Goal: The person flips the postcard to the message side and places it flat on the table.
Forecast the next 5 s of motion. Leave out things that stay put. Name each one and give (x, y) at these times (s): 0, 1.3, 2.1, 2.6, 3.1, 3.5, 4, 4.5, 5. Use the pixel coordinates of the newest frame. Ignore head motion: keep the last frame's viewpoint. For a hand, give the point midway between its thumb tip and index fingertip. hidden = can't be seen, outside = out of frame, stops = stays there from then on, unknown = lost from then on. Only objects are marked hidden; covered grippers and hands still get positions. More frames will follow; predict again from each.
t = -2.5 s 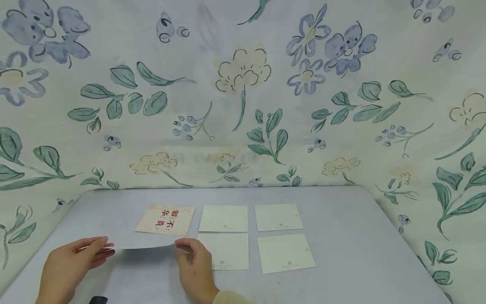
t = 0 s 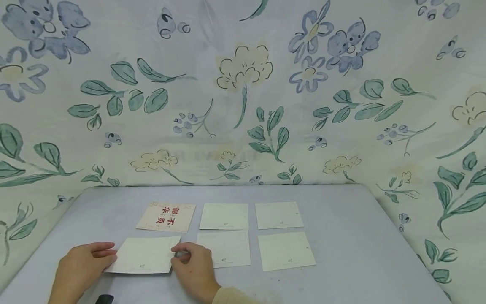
left hand: (105, 251) (107, 249) (116, 234) (126, 218) (129, 211) (132, 214) (138, 216) (137, 213) (132, 212)
right hand: (161, 253) (163, 250) (165, 227) (168, 220) (170, 219) (171, 219) (169, 220) (171, 217) (171, 215)

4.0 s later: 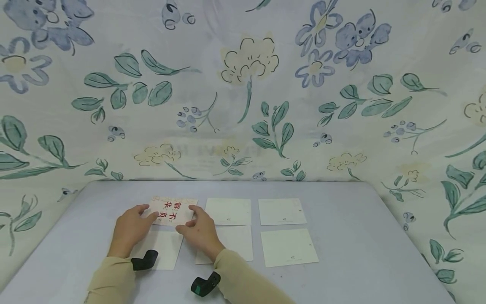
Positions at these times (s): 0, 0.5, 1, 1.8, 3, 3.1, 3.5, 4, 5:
cream postcard with red Chinese characters: (171, 211) (170, 209) (167, 208) (170, 205) (169, 203) stops
left hand: (142, 210) (140, 208) (135, 206) (132, 205) (130, 203) (130, 203) (130, 202) (128, 200) (126, 199)
right hand: (172, 214) (174, 212) (174, 210) (184, 208) (182, 210) stops

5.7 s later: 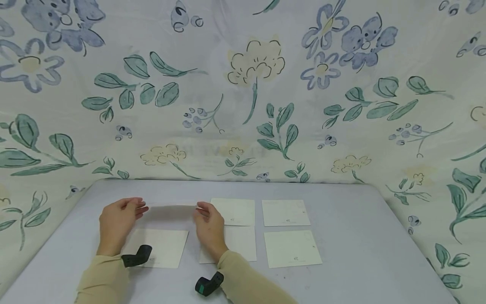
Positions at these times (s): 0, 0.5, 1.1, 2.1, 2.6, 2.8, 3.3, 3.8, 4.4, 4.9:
left hand: (128, 197) (130, 199) (131, 205) (133, 208) stops
right hand: (186, 206) (186, 204) (182, 208) (183, 210) (182, 213) stops

